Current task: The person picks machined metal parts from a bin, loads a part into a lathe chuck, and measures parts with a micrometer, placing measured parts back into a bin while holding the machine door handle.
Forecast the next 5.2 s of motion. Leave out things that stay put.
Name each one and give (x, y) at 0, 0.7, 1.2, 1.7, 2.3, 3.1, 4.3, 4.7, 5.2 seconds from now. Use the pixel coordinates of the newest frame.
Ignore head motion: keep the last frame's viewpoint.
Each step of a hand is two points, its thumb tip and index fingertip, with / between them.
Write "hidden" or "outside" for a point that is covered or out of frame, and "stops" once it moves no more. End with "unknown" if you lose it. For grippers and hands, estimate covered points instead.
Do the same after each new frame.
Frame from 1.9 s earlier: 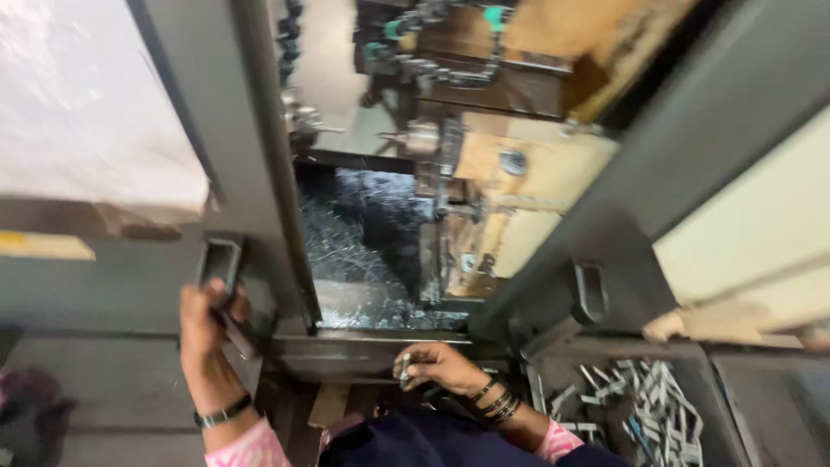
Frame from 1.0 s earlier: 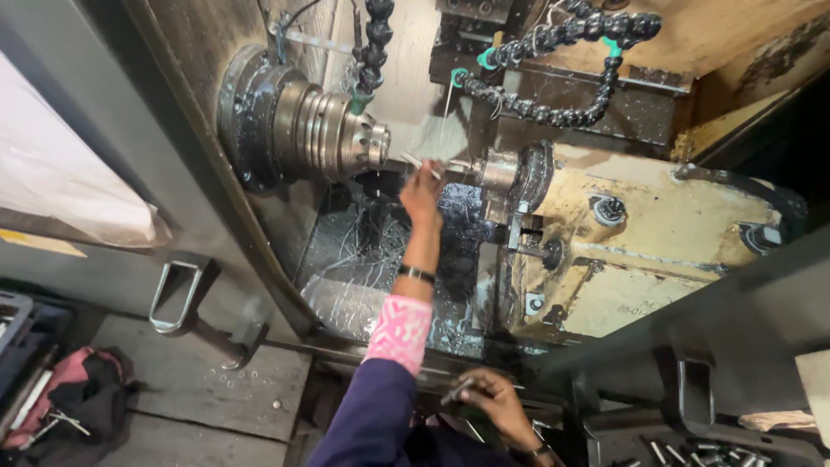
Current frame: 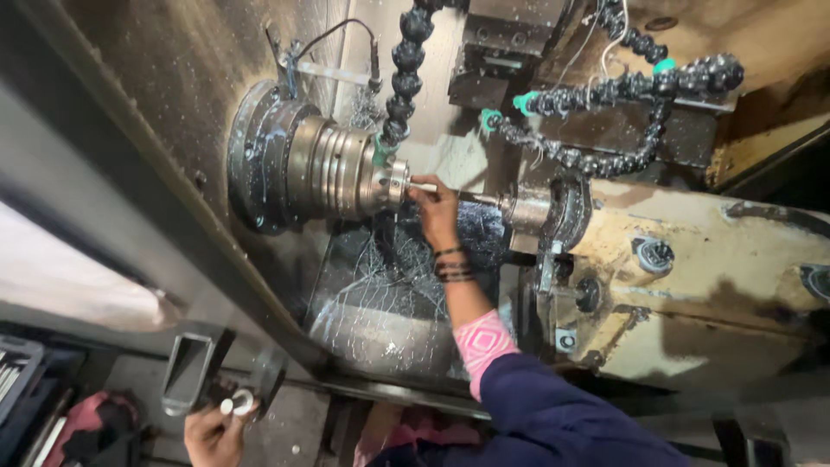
grey sliding machine door with handle: (117, 285) (162, 275) (390, 268) (484, 268) (417, 247) stops
machined metal pin with collar: (237, 403) (248, 369) (419, 406) (550, 430) outside outside outside outside outside
left hand: (254, 404)/(241, 395) (267, 369)/(253, 368) (420, 410)/(418, 398) (538, 435)/(540, 423) outside/(481, 442) outside outside outside outside
right hand: (409, 185)/(412, 174) (410, 416)/(400, 399) outside outside outside outside outside outside outside

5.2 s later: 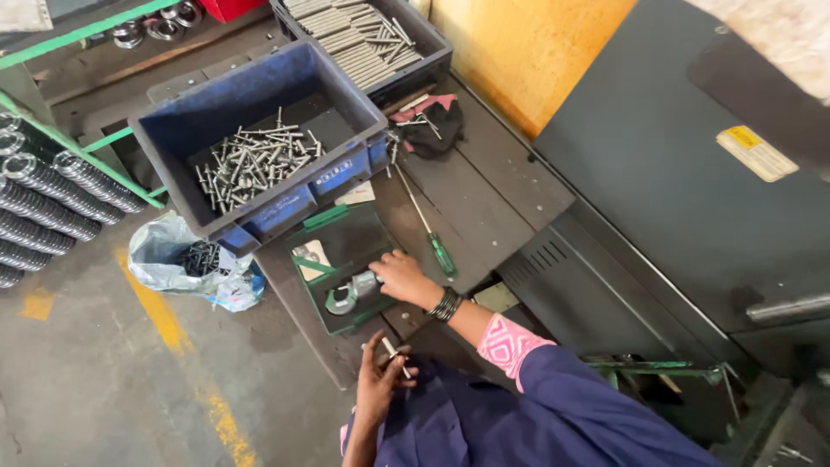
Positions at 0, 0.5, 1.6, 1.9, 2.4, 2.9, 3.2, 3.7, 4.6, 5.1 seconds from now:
machined metal pin with collar: (396, 355) (393, 322) (427, 322) (479, 331) (531, 307) (615, 299) (646, 333) (649, 357) (726, 334) (734, 339)
green and grey micrometer: (353, 291) (357, 281) (481, 295) (534, 327) (617, 341) (721, 365) (769, 378) (755, 378) (802, 428) (811, 436)
left hand: (401, 360)/(386, 334) (403, 345)/(385, 300) (426, 344)/(431, 306) (473, 349)/(487, 322) (526, 320)/(537, 297) (599, 320)/(629, 288) (625, 350)/(668, 321) (626, 376)/(672, 348) (688, 370)/(774, 302) (690, 372)/(780, 310)
right hand: (383, 288)/(372, 267) (374, 271)/(372, 260) (503, 277)/(490, 268) (565, 318)/(548, 301) (659, 344)/(641, 323) (755, 395)/(747, 375) (791, 409)/(789, 390) (772, 404)/(774, 389) outside/(827, 458) outside

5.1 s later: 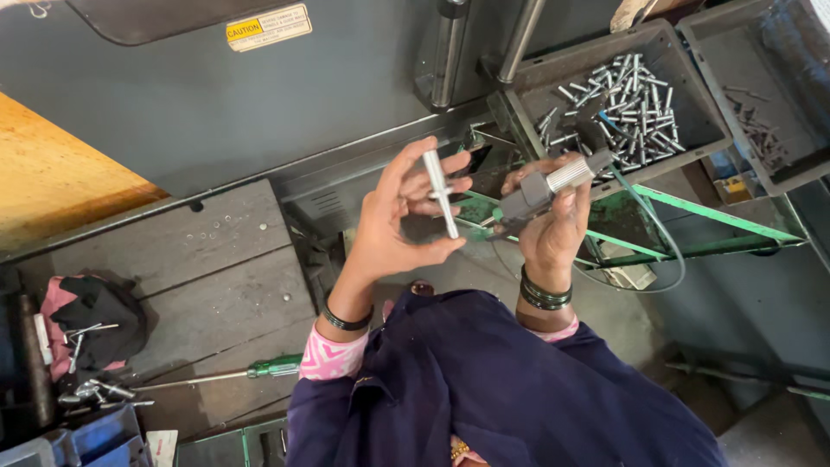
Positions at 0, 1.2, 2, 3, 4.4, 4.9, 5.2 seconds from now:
machined metal pin with collar: (441, 193) (457, 200) (454, 195) (457, 196) (448, 197) stops
green and grey micrometer: (536, 193) (508, 189) (508, 182) (513, 181) (502, 180) stops
left hand: (457, 243)/(428, 143) (466, 241)/(454, 164) (462, 233)/(451, 163) (466, 230)/(453, 166) (462, 227)/(445, 172) stops
right hand: (569, 196)/(559, 164) (540, 187)/(525, 155) (540, 179)/(523, 146) (545, 175)/(523, 148) (535, 163)/(511, 142) (532, 166)/(510, 136) (528, 163)/(511, 142)

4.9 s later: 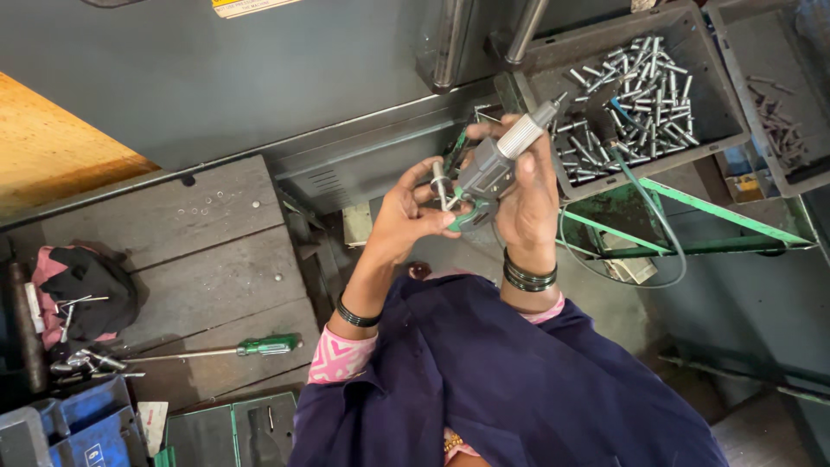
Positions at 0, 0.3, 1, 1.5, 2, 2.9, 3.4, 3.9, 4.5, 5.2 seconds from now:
machined metal pin with collar: (441, 184) (438, 186) (448, 196) (448, 200) (446, 199) (441, 195) (444, 201) (446, 201) (413, 183) (445, 139)
green and grey micrometer: (493, 166) (493, 167) (495, 168) (494, 168) (494, 167) (487, 163) (491, 168) (496, 170) (550, 162) (488, 192)
left hand: (451, 217)/(438, 157) (450, 221)/(436, 158) (462, 233)/(446, 165) (461, 236)/(446, 170) (458, 234)/(444, 169) (455, 227)/(442, 167) (457, 233)/(444, 171) (458, 238)/(442, 170) (446, 230)/(394, 124) (471, 191)/(416, 81)
right hand: (527, 159)/(507, 126) (523, 156)/(508, 132) (525, 156)/(512, 132) (527, 156)/(506, 133) (526, 154)/(504, 132) (517, 149)/(498, 124) (522, 157)/(500, 128) (527, 161)/(503, 134) (607, 164)/(581, 132) (524, 173)/(504, 151)

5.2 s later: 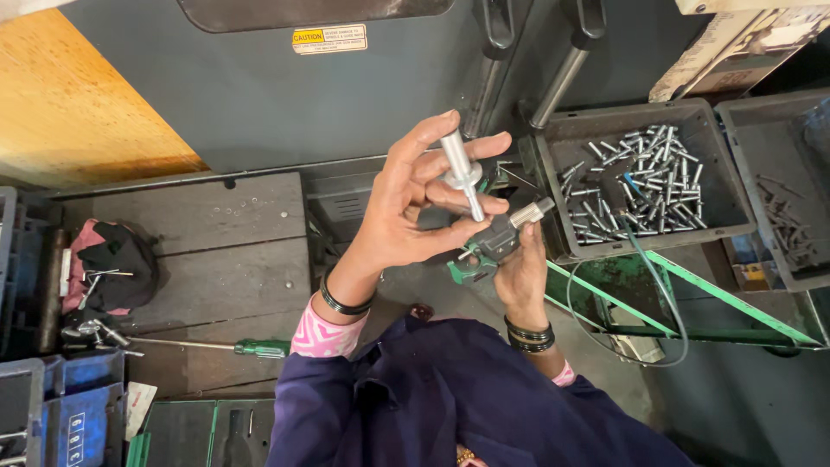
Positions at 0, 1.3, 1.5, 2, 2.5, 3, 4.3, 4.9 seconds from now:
machined metal pin with collar: (462, 174) (385, 245) (369, 305) (316, 421) outside outside hidden hidden
green and grey micrometer: (498, 240) (490, 220) (436, 244) (245, 354) (242, 420) (255, 412) hidden hidden
left hand: (478, 224)/(445, 123) (409, 274)/(373, 221) (383, 323)/(357, 288) (338, 418)/(296, 423) outside outside (426, 52)/(439, 63) (442, 63)/(448, 76)
right hand: (533, 226)/(518, 204) (519, 213)/(500, 197) (443, 230)/(433, 218) (221, 347)/(218, 342) (226, 425)/(213, 417) (281, 365)/(275, 344) (673, 217)/(672, 215) (641, 140)/(657, 136)

